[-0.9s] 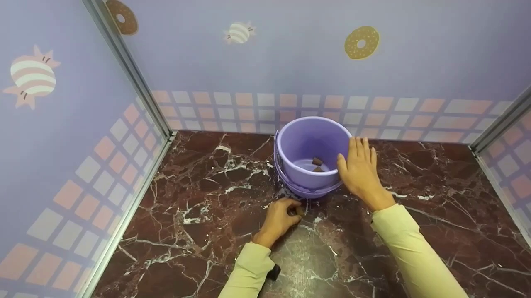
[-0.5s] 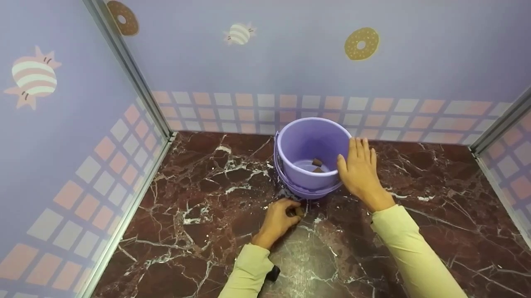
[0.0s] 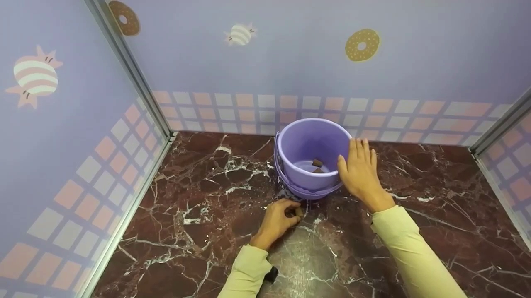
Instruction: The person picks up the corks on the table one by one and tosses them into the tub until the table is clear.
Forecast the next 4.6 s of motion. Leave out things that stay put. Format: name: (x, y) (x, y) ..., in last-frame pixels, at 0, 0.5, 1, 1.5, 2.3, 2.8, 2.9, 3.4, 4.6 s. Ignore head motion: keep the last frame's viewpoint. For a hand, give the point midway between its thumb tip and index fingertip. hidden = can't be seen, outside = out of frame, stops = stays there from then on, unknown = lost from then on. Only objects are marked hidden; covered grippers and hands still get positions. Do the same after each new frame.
small brown cork: (298, 211) (298, 209) (298, 205) (296, 198) (294, 189) (294, 179) (295, 175) (298, 165) (303, 152)
left hand: (295, 208) (296, 205) (294, 200) (293, 194) (292, 185) (292, 175) (292, 172) (295, 161) (299, 148)

